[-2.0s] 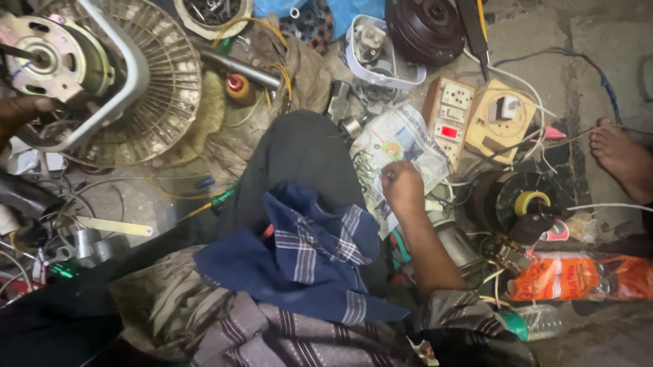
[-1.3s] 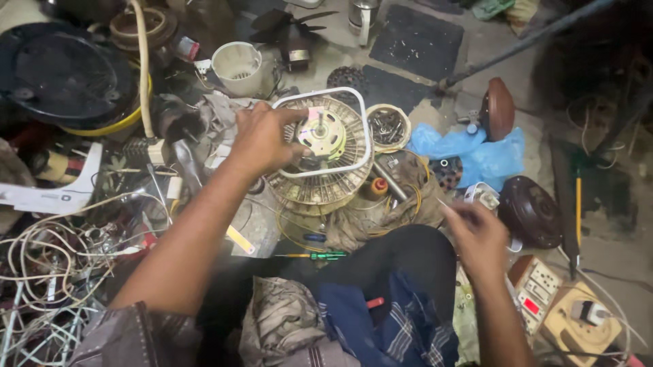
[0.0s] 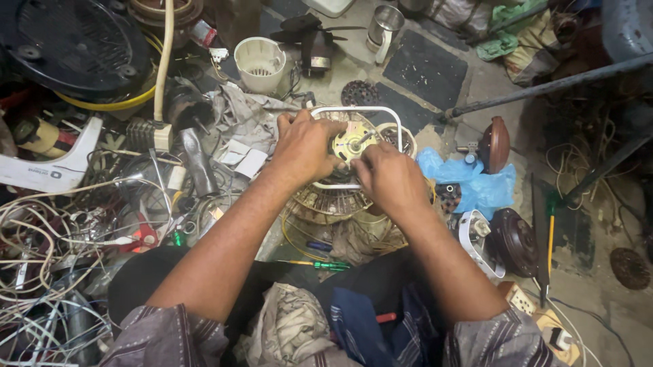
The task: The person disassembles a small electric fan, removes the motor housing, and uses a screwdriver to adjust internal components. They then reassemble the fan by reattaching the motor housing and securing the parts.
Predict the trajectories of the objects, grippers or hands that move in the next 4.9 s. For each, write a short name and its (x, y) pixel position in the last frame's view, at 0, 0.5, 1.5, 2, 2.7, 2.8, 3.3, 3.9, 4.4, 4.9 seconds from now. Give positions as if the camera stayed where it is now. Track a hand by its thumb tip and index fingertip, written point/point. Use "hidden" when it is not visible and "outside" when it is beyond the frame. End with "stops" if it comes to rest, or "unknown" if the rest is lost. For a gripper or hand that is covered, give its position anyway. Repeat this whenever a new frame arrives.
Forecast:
fan motor with wire guard and white frame: (349, 150) (347, 148) (350, 148) (349, 147) (351, 146) (350, 146) (350, 147) (350, 148) (335, 136) (336, 140)
left hand: (340, 166)/(344, 129) (337, 165)/(345, 124) (340, 163)/(344, 128) (340, 164)/(344, 128) (340, 162)/(344, 126) (341, 163)/(344, 126) (338, 165)/(342, 128) (334, 158)/(343, 130) (322, 148)/(316, 137) (320, 144)/(319, 141)
right hand: (356, 163)/(367, 162) (355, 164)/(363, 157) (350, 158)/(365, 160) (351, 161)/(364, 162) (348, 160)/(363, 161) (349, 161)/(367, 161) (351, 158)/(361, 157) (353, 161)/(360, 159) (337, 144)/(350, 143) (338, 143)/(343, 137)

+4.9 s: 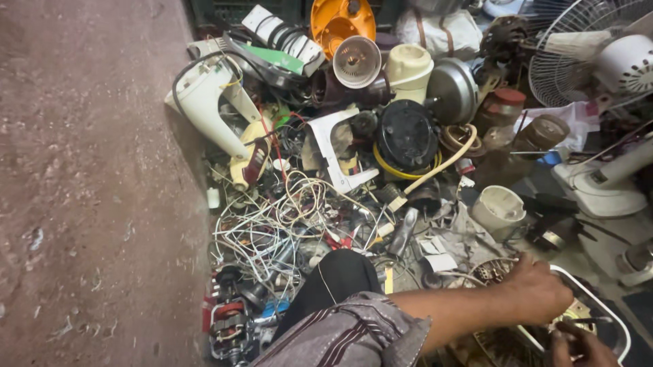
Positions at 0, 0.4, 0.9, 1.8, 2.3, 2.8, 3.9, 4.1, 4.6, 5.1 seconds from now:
fan motor with wire guard and white frame: (569, 318) (575, 320) (553, 287) (575, 300) (582, 319) (580, 324) (577, 331) stops
left hand: (549, 309)/(548, 306) (559, 322)/(556, 319) (560, 310)/(559, 306) (580, 325)/(581, 325) (565, 327)/(562, 319) (563, 326)/(560, 319) (557, 322)/(559, 317) (557, 321)/(557, 317) stops
right hand: (556, 327)/(565, 326) (540, 301)/(549, 311) (518, 265)/(528, 273) (528, 276)/(538, 282) (552, 302)/(561, 307) (565, 324)/(576, 335) (566, 342)/(577, 349) (563, 342)/(578, 351) (563, 339)/(578, 349) (564, 346)/(572, 347)

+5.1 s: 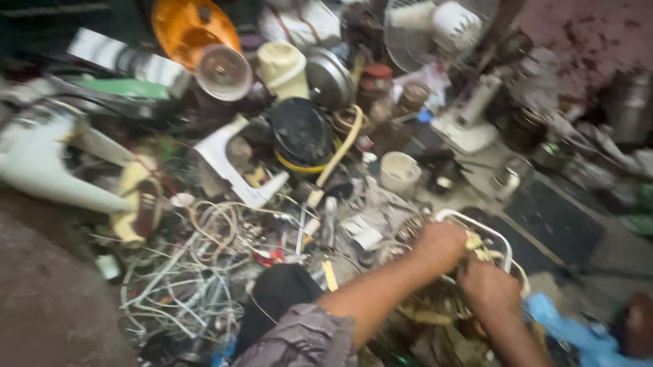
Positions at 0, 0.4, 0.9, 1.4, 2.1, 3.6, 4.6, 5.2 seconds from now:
fan motor with wire guard and white frame: (469, 251) (473, 243) (479, 241) (470, 241) (467, 248) (474, 255) (445, 235) (436, 228)
left hand: (453, 251)/(452, 246) (460, 255)/(459, 247) (462, 253)/(461, 251) (452, 253)/(452, 247) (452, 249)/(451, 245) (461, 252)/(468, 237) (427, 238)/(436, 221) (415, 229)/(426, 213)
right hand: (465, 266)/(471, 265) (459, 243)/(467, 226) (450, 243)/(459, 229) (447, 245)/(456, 235) (462, 259)/(474, 266) outside outside outside

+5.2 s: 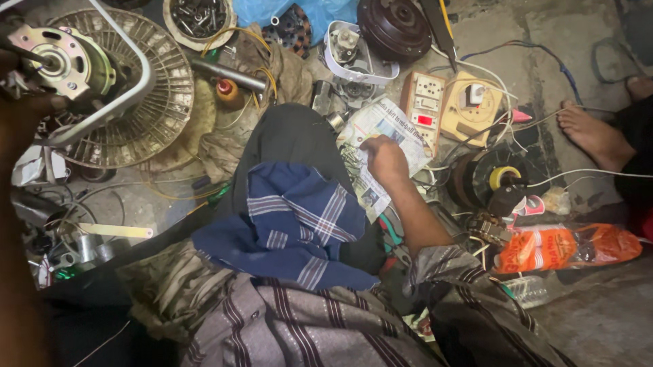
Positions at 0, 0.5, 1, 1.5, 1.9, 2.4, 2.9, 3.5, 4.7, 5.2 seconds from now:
fan motor with wire guard and white frame: (71, 69) (69, 75) (76, 75) (77, 75) (71, 69) (93, 83) (81, 87) (80, 88) (88, 84) (91, 87)
thin metal screw: hidden hidden hidden hidden (300, 42) (67, 27) hidden hidden hidden hidden
left hand: (59, 101)/(30, 68) (60, 107)/(29, 81) (65, 109)/(31, 73) (62, 110)/(18, 71) (56, 110)/(14, 76) (95, 115)/(44, 64) (94, 115)/(40, 62) (95, 116)/(38, 59) (99, 114)/(42, 60) (99, 113)/(43, 62)
right hand: (370, 152)/(361, 149) (357, 155)/(356, 152) (362, 157)/(366, 154) (394, 134)/(396, 128) (310, 38)/(318, 29) (66, 24)/(60, 13) (55, 40)/(37, 27) (52, 49)/(47, 35) (75, 55)/(64, 26) (71, 56)/(56, 32)

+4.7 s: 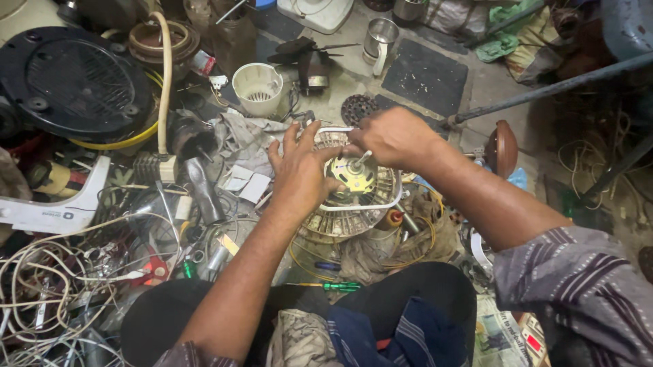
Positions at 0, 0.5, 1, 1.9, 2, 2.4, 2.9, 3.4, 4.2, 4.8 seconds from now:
right hand: (355, 157)/(361, 141) (356, 158)/(358, 143) (357, 152)/(352, 145) (351, 151)/(356, 144) (351, 153)/(355, 140) (347, 156)/(348, 141) (346, 154)/(353, 143) (346, 153)/(355, 147) stops

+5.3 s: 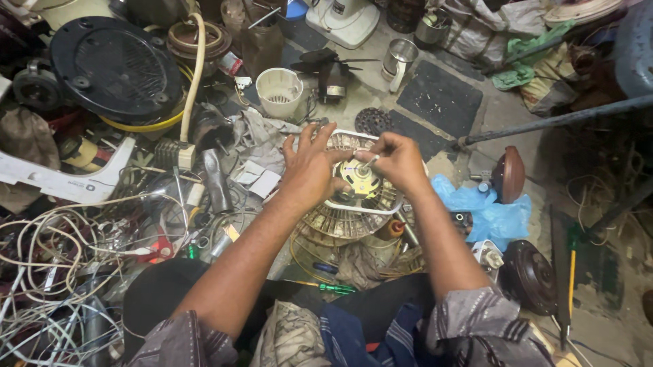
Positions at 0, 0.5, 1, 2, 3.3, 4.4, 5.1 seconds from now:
yellow-handled screwdriver: hidden hidden hidden hidden hidden (416, 182) (392, 168)
right hand: (359, 158)/(369, 155) (375, 151)/(373, 154) (362, 159)/(369, 155) (369, 159)/(379, 153) (346, 266)/(354, 261) (418, 185)/(429, 163) (392, 174)/(401, 145)

